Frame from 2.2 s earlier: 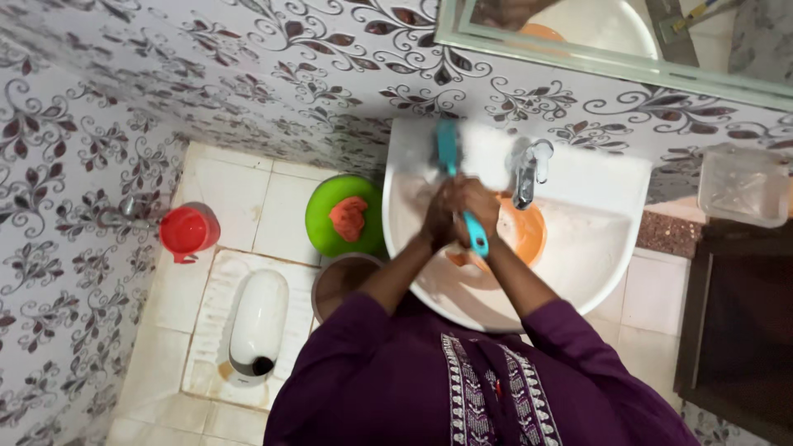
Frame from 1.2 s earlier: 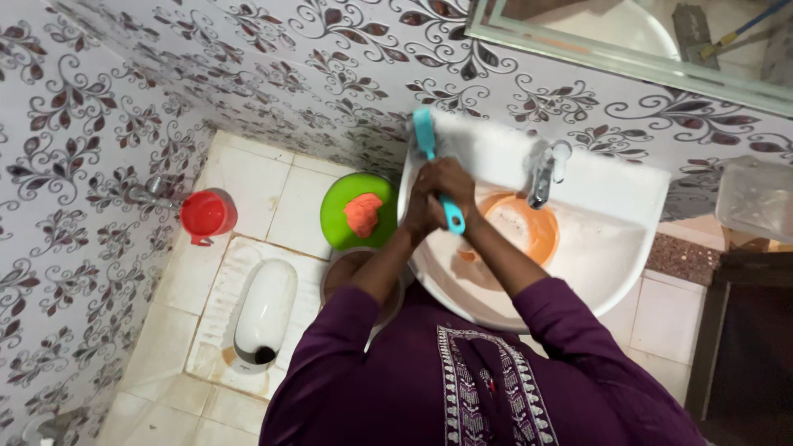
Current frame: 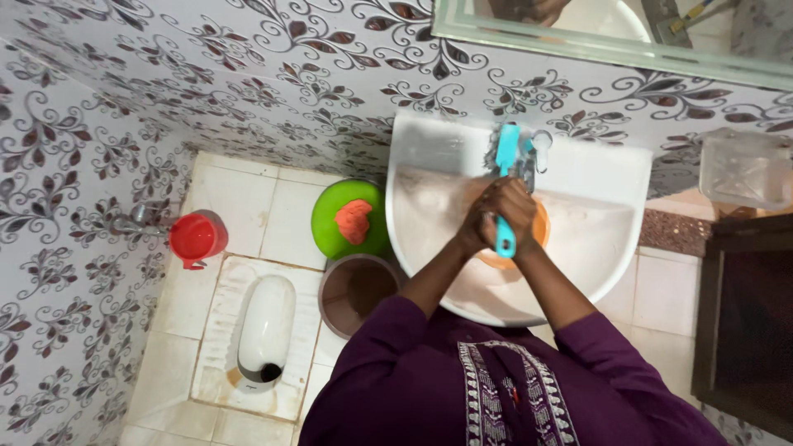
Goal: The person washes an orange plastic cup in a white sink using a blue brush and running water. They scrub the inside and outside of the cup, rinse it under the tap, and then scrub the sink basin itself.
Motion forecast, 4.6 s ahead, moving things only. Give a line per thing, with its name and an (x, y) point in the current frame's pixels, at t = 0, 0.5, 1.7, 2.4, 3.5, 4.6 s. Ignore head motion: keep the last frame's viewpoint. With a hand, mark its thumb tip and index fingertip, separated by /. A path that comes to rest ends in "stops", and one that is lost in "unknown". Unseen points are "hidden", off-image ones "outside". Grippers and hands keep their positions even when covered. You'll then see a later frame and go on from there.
turquoise scrub brush: (506, 191) (519, 188) (481, 184) (526, 220) (610, 201) (647, 244)
left hand: (470, 194)/(474, 186) (496, 190)/(500, 180) (474, 208)/(481, 189) (540, 251)/(531, 226) (594, 216)/(606, 204) (649, 264)/(649, 243)
right hand: (483, 208)/(485, 205) (494, 211)/(497, 207) (451, 206)/(453, 201) (527, 260)/(531, 253) (607, 236)/(605, 230) (637, 276)/(638, 273)

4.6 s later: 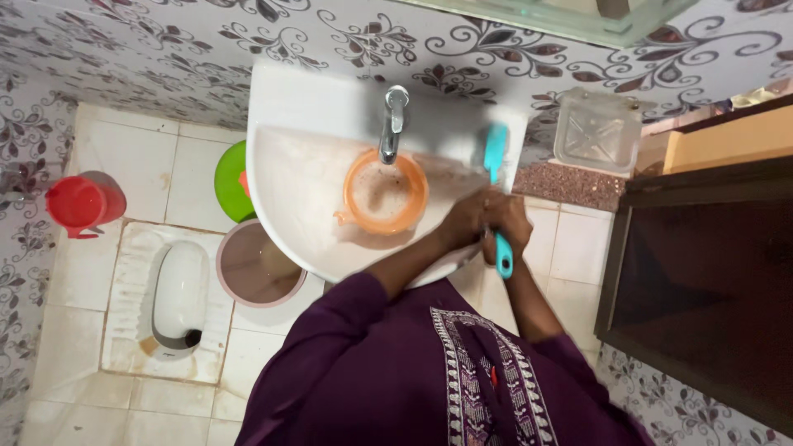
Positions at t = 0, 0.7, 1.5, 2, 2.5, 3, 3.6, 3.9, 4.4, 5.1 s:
turquoise scrub brush: (498, 201) (501, 178) (459, 182) (441, 181) (444, 193) (445, 205) (419, 219) (437, 178) (435, 179) (432, 213)
left hand: (507, 220)/(510, 200) (505, 198)/(510, 178) (405, 369)/(410, 332) (443, 443)/(465, 412) (438, 392)/(460, 367) (419, 205)/(441, 176) (436, 213)/(438, 205) (444, 182)/(448, 171) (449, 188)/(445, 185) (449, 204)/(448, 202)
right hand: (478, 232)/(482, 229) (491, 200)/(493, 189) (465, 208)/(454, 199) (440, 206)/(436, 204) (441, 208)/(439, 212) (438, 222)/(436, 225) (402, 242)/(411, 233) (413, 202)/(426, 206) (415, 206)/(430, 209) (409, 239)/(424, 246)

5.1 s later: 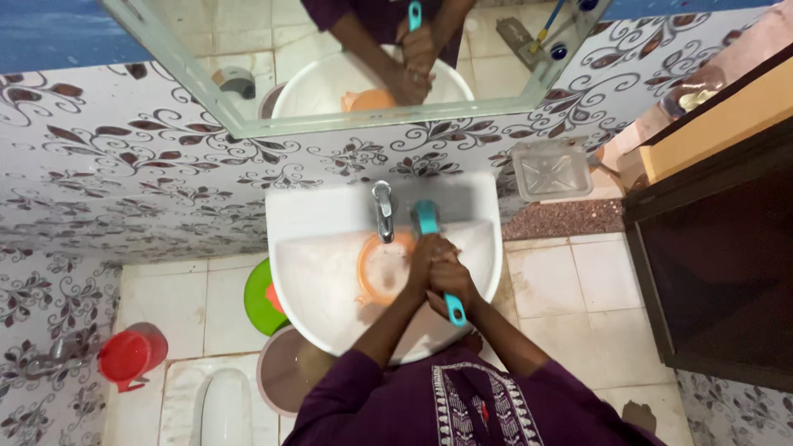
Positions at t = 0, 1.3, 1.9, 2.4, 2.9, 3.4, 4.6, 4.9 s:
turquoise scrub brush: (440, 264) (483, 246) (473, 276) (452, 256) (440, 247) (462, 273) (418, 314) (424, 325)
left hand: (453, 252)/(452, 250) (492, 252)/(492, 241) (482, 278)/(474, 256) (475, 275)/(445, 248) (461, 256)/(442, 237) (493, 275)/(463, 256) (436, 325)/(428, 308) (435, 338)/(431, 313)
right hand: (425, 291)/(440, 294) (471, 276)/(482, 277) (471, 290)/(473, 286) (467, 249)/(453, 251) (459, 261)/(441, 252) (485, 266)/(471, 260) (427, 342)/(422, 325) (433, 343)/(426, 327)

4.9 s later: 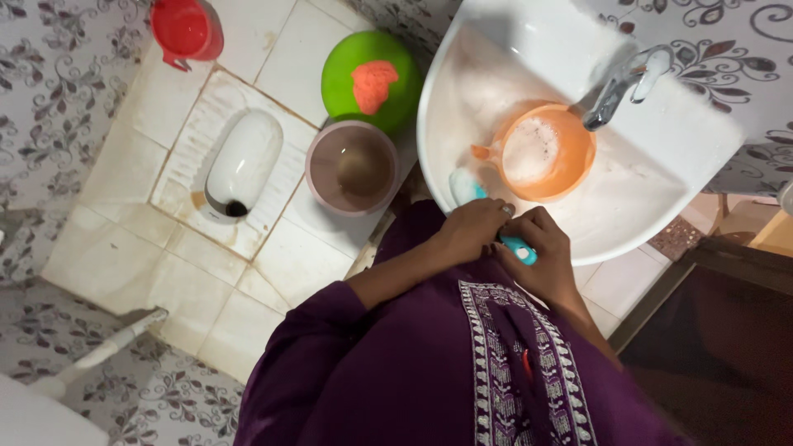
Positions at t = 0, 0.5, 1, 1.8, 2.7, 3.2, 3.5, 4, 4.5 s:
turquoise scrub brush: (496, 223) (472, 172) (477, 164) (479, 191) (478, 165) (481, 166) (469, 173) (471, 142) (450, 121)
left hand: (489, 241)/(506, 218) (481, 179)/(488, 168) (485, 160)/(486, 161) (469, 195)/(480, 190) (475, 169)/(486, 153) (477, 187)/(500, 150) (462, 203)/(474, 163) (480, 151)/(484, 148) (460, 149)/(463, 144)
right hand: (498, 246)/(504, 228) (455, 202)/(471, 185) (457, 191)/(474, 174) (489, 217)/(491, 195) (486, 191)/(489, 184) (480, 205)/(475, 197) (455, 210)/(458, 200) (468, 165)/(478, 157) (446, 164)/(454, 141)

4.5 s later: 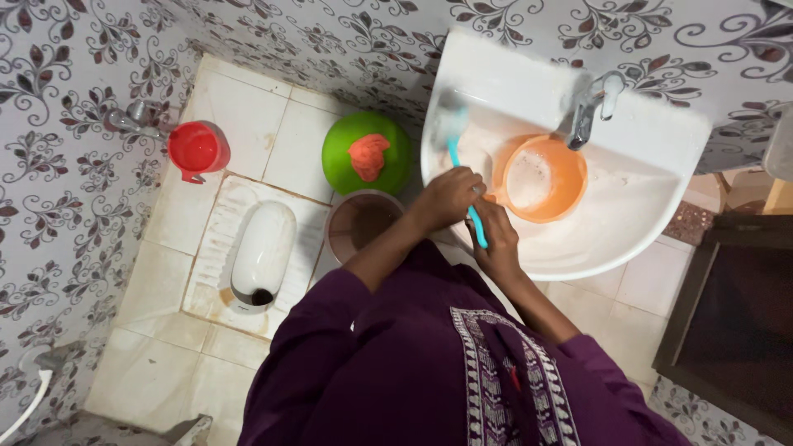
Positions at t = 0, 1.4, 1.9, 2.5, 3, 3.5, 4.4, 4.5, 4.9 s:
turquoise scrub brush: (463, 178) (459, 190) (475, 232) (497, 254) (474, 229) (480, 238) (545, 251) (561, 258) (607, 272)
left hand: (476, 199)/(478, 195) (472, 210)/(474, 202) (491, 248)/(491, 246) (514, 275)/(514, 270) (486, 239)/(487, 238) (485, 249)/(488, 243) (551, 261)/(551, 248) (570, 266)/(569, 254) (609, 283)/(610, 269)
right hand: (470, 217)/(474, 197) (478, 241)/(469, 216) (500, 278)/(492, 259) (513, 294)/(510, 279) (493, 267)/(483, 244) (501, 279)/(488, 254) (575, 282)/(556, 269) (594, 288)/(574, 273) (641, 291)/(624, 277)

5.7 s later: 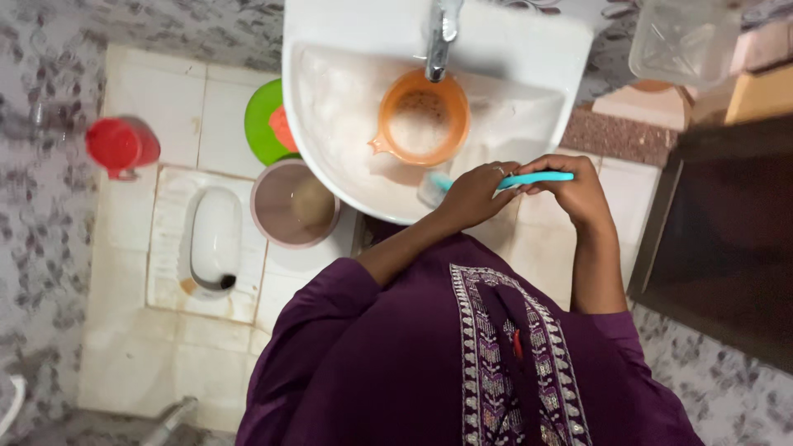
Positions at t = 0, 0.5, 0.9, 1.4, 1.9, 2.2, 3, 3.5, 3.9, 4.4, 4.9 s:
turquoise scrub brush: (499, 182) (438, 180) (397, 152) (383, 128) (386, 127) (364, 112) (383, 131) (383, 124) (386, 130) (397, 106) (438, 104)
left hand: (515, 192)/(518, 171) (454, 188)/(458, 174) (411, 155)/(417, 151) (384, 147)/(391, 129) (388, 132)/(390, 128) (375, 128)/(375, 115) (386, 145)/(392, 136) (386, 145)/(392, 137) (388, 140)/(399, 130) (392, 110)/(404, 103) (441, 109)/(451, 97)
right hand: (534, 174)/(524, 171) (468, 192)/(459, 176) (413, 172)/(403, 162) (389, 161)/(374, 140) (389, 143)/(383, 131) (384, 152)/(374, 139) (390, 164)/(379, 148) (383, 165)/(377, 147) (366, 160)/(379, 134) (424, 138)/(410, 133) (471, 127)/(459, 120)

